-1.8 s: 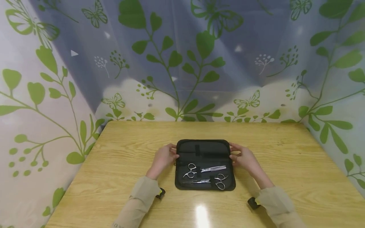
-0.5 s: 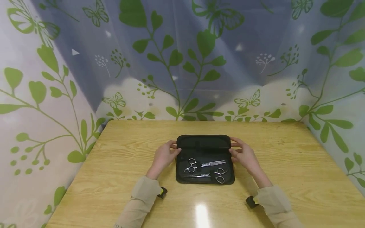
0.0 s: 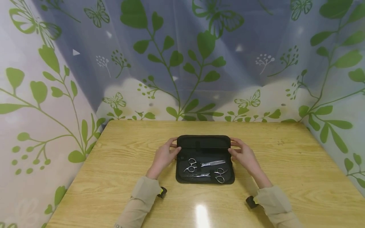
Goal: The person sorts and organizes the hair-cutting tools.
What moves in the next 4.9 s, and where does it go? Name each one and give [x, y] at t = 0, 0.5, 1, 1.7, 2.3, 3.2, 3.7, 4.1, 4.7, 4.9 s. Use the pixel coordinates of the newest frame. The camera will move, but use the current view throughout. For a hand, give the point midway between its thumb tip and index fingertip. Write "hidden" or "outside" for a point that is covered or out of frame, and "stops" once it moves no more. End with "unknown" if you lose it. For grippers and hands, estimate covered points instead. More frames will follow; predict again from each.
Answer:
black zippered scissors case: [205, 160] [205, 161] [205, 161] [205, 164] [205, 166] [206, 170] stops
left hand: [179, 142] [181, 140] [180, 140] [181, 147] [181, 150] [182, 155] [183, 158] [183, 161] [183, 165] [183, 166]
right hand: [227, 142] [226, 141] [226, 140] [228, 145] [228, 148] [227, 156] [227, 158] [228, 161] [228, 166] [228, 168]

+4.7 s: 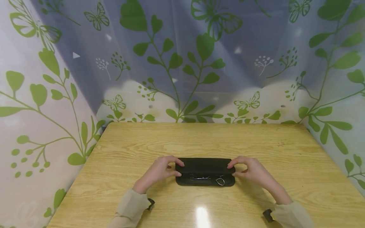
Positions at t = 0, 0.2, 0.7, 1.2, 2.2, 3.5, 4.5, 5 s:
left hand: [182, 167] [183, 168] [184, 171] [185, 172] [177, 154] [179, 158] stops
right hand: [228, 168] [228, 169] [227, 173] [224, 176] [223, 176] [205, 169] [192, 174] [192, 173]

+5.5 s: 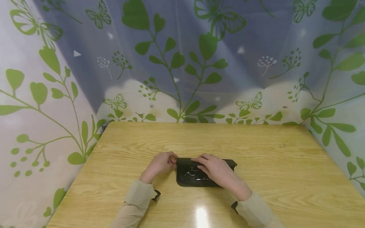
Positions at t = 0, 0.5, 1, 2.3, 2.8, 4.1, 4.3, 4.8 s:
left hand: [177, 160] [176, 160] [175, 158] [175, 160] [175, 161] [174, 167] stops
right hand: [194, 161] [194, 161] [194, 161] [196, 174] stops

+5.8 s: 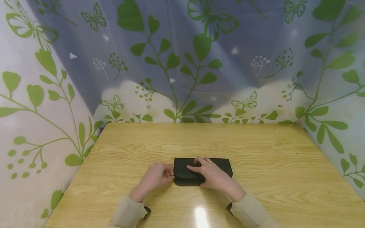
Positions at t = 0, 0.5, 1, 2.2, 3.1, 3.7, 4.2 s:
left hand: [173, 174] [177, 178] [183, 181] [194, 180] [191, 178] [190, 170] [192, 167]

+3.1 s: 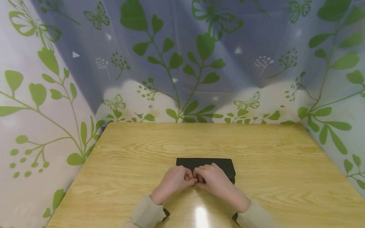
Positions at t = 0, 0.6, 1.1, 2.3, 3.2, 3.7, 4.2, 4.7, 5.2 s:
left hand: [193, 178] [192, 171] [195, 167] [194, 167] unknown
right hand: [195, 179] [198, 178] [200, 178] [203, 178] [207, 178] [207, 179] [208, 179] [210, 179] [211, 180]

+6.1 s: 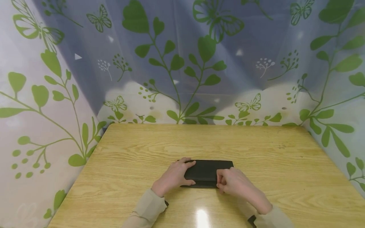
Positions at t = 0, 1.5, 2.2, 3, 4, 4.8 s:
right hand: [217, 182] [220, 182] [222, 183] [219, 182] [227, 182] [231, 182]

